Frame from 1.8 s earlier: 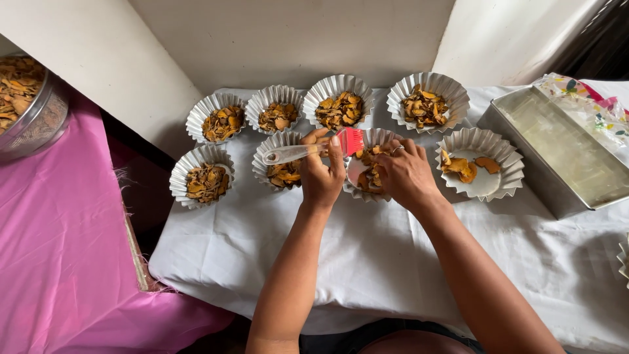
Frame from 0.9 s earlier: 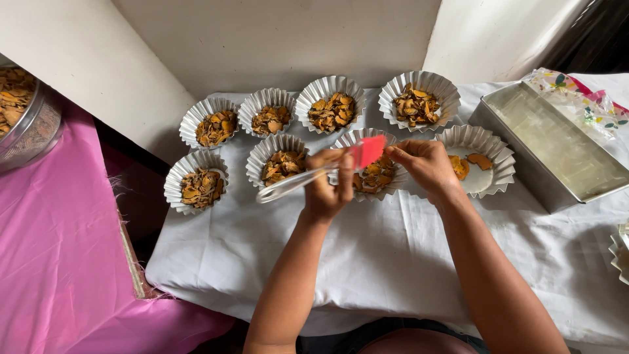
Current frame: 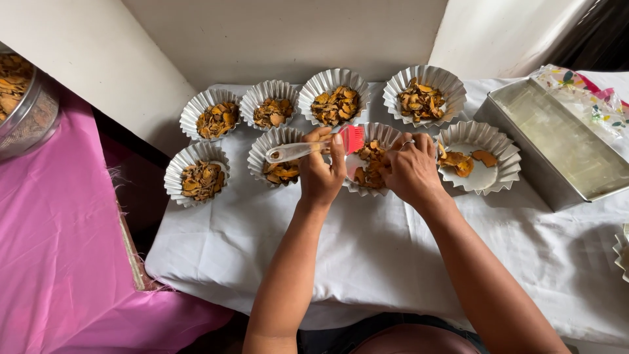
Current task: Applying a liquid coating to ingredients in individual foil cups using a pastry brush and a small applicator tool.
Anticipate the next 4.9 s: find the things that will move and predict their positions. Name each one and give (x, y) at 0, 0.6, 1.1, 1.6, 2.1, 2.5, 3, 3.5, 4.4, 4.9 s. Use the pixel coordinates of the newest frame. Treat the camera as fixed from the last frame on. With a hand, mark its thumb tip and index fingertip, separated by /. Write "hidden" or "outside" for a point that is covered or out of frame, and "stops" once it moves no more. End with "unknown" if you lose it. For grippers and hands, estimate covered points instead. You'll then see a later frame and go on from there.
red silicone pastry brush with clear handle: (316, 147) (358, 155) (344, 154) (323, 145) (328, 146) (318, 164) (344, 160) (319, 150) (319, 157) (335, 155)
dried orange-brown slice: hidden (395, 144) (400, 133) (448, 148) hidden hidden hidden hidden hidden hidden
dried orange-brown slice: hidden hidden hidden hidden hidden hidden hidden hidden (385, 149) (396, 139)
left hand: (338, 135)/(329, 128) (368, 152)/(366, 145) (365, 152)/(363, 148) (344, 139)/(338, 133) (349, 142)/(345, 136) (345, 152)/(335, 144) (358, 154)/(352, 148) (341, 141)/(335, 135) (343, 145)/(337, 143) (357, 149)/(350, 151)
right hand: (383, 172)/(389, 166) (388, 142)/(393, 150) (406, 137)/(410, 139) (433, 144)/(441, 140) (391, 176)/(389, 170) (385, 156)/(388, 147) (391, 148)/(400, 133) (457, 152)/(455, 153) (389, 152)/(389, 150) (393, 140)/(395, 140)

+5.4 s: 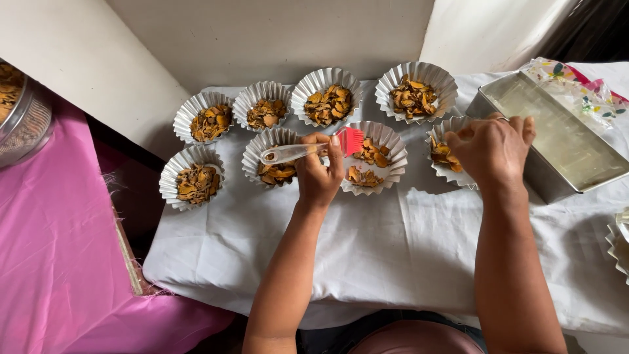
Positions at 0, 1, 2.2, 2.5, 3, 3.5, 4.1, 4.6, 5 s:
red silicone pastry brush with clear handle: (313, 148) (322, 163) (305, 146) (305, 144) (323, 161) (312, 150) (314, 150) (309, 145) (303, 146)
dried orange-brown slice: hidden hidden hidden hidden hidden (375, 144) (378, 139) (434, 127) hidden
left hand: (335, 141)/(329, 143) (343, 151)/(337, 151) (327, 135)/(322, 130) (325, 134)/(319, 128) (347, 150)/(342, 144) (334, 140)/(327, 134) (337, 142)/(330, 135) (330, 137)/(323, 129) (322, 134)/(315, 126)
right hand: (447, 136)/(454, 139) (384, 144)/(385, 141) (378, 159)/(372, 152) (358, 176)/(360, 178) (380, 151)/(376, 142) (381, 147)/(378, 137) (385, 143)/(387, 130) (442, 135)/(439, 127) (401, 147)/(399, 135)

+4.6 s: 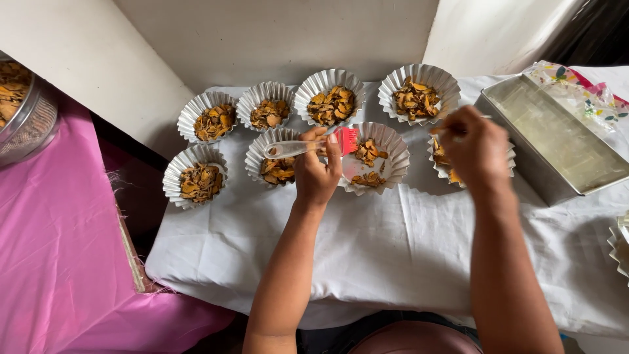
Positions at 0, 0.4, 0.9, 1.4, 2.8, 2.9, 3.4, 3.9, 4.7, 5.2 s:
red silicone pastry brush with clear handle: (312, 146) (305, 147) (303, 149) (316, 145) (307, 145) (308, 147) (315, 160) (314, 151) (309, 162) (324, 168)
left hand: (332, 138)/(325, 130) (324, 135)/(317, 127) (322, 134)/(315, 127) (332, 139)/(325, 136) (330, 137)/(324, 132) (332, 138)/(326, 134) (340, 148)/(335, 146) (335, 143)/(327, 137) (332, 147)/(327, 141) (348, 158)/(344, 154)
right hand: (443, 137)/(440, 129) (403, 149)/(401, 137) (368, 160)/(369, 154) (375, 154)/(378, 137) (385, 157)/(386, 155) (387, 151)/(386, 148) (381, 143)/(381, 139) (460, 141)/(462, 148) (385, 154)/(379, 153) (385, 143)/(382, 143)

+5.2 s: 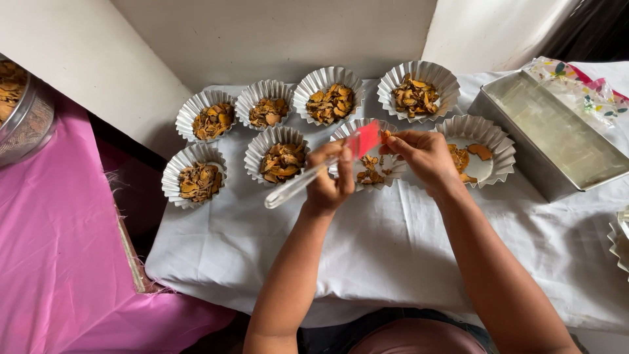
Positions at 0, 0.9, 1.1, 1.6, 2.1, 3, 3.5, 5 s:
red silicone pastry brush with clear handle: (324, 164) (316, 147) (317, 145) (323, 161) (323, 153) (308, 148) (300, 144) (292, 142)
left hand: (349, 154)/(345, 150) (338, 136)/(332, 133) (338, 135)/(333, 132) (349, 150)/(343, 147) (346, 144)/(342, 142) (329, 133)/(325, 131) (326, 133)/(320, 132) (314, 129)/(308, 129)
right hand: (386, 139)/(383, 139) (385, 157)/(383, 152) (375, 167)/(380, 166) (385, 151)/(379, 142) (385, 150)/(380, 141) (374, 158)/(375, 140) (379, 146)/(372, 137) (379, 142)/(378, 138)

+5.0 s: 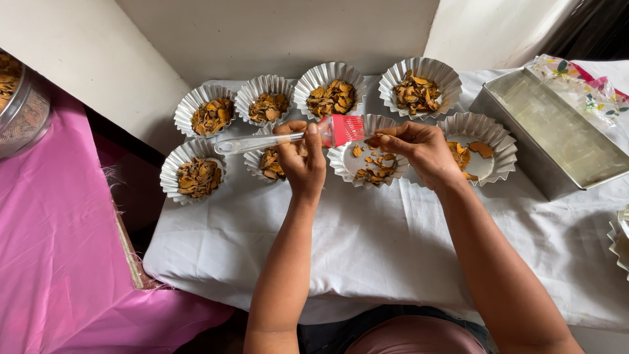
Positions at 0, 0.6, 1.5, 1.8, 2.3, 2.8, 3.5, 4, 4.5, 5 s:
red silicone pastry brush with clear handle: (292, 138) (292, 136) (330, 153) (324, 155) (325, 146) (305, 148) (293, 136) (294, 139) (316, 170) (325, 159)
dried orange-brown slice: (372, 141) (371, 145) (383, 142) (381, 140) (379, 142) (400, 135) hidden hidden hidden hidden
dried orange-brown slice: hidden hidden hidden hidden hidden hidden hidden (368, 144) (383, 144) (379, 142)
left hand: (315, 125)/(308, 125) (312, 125)/(306, 124) (354, 144)/(349, 139) (349, 144)/(345, 140) (349, 139)/(344, 136) (328, 133)/(323, 130) (313, 124)/(295, 123) (319, 123)/(312, 112) (347, 150)/(344, 136) (349, 142)/(350, 131)
right hand: (380, 139)/(379, 135) (375, 141)/(376, 139) (382, 151)/(386, 143) (383, 151)/(386, 143) (382, 153)/(389, 114) (412, 145)/(414, 102) (374, 161)/(369, 150) (373, 145)/(370, 142) (387, 141)/(378, 141) (387, 141)/(377, 138)

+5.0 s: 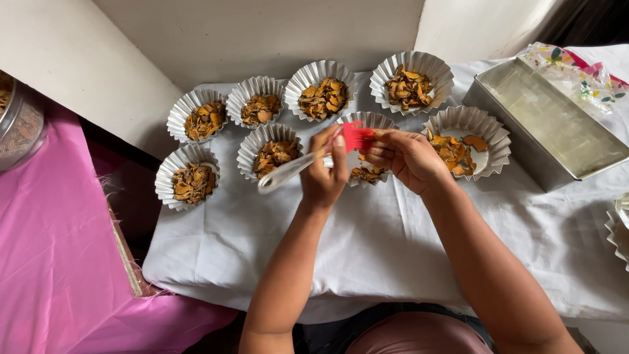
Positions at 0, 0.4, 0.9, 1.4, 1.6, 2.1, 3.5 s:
red silicone pastry brush with clear handle: (316, 157) (307, 162) (300, 152) (331, 156) (324, 167) (312, 160) (298, 152)
left hand: (340, 140)/(340, 128) (336, 139)/(335, 125) (324, 130)/(323, 118) (348, 140)/(348, 128) (348, 144)/(349, 131) (337, 141)/(335, 126) (326, 134)/(322, 122)
right hand: (379, 137)/(369, 134) (377, 134)/(368, 132) (379, 130)/(376, 126) (369, 145)/(376, 131) (369, 146)/(378, 130) (458, 140)/(462, 136) (374, 137)/(373, 134)

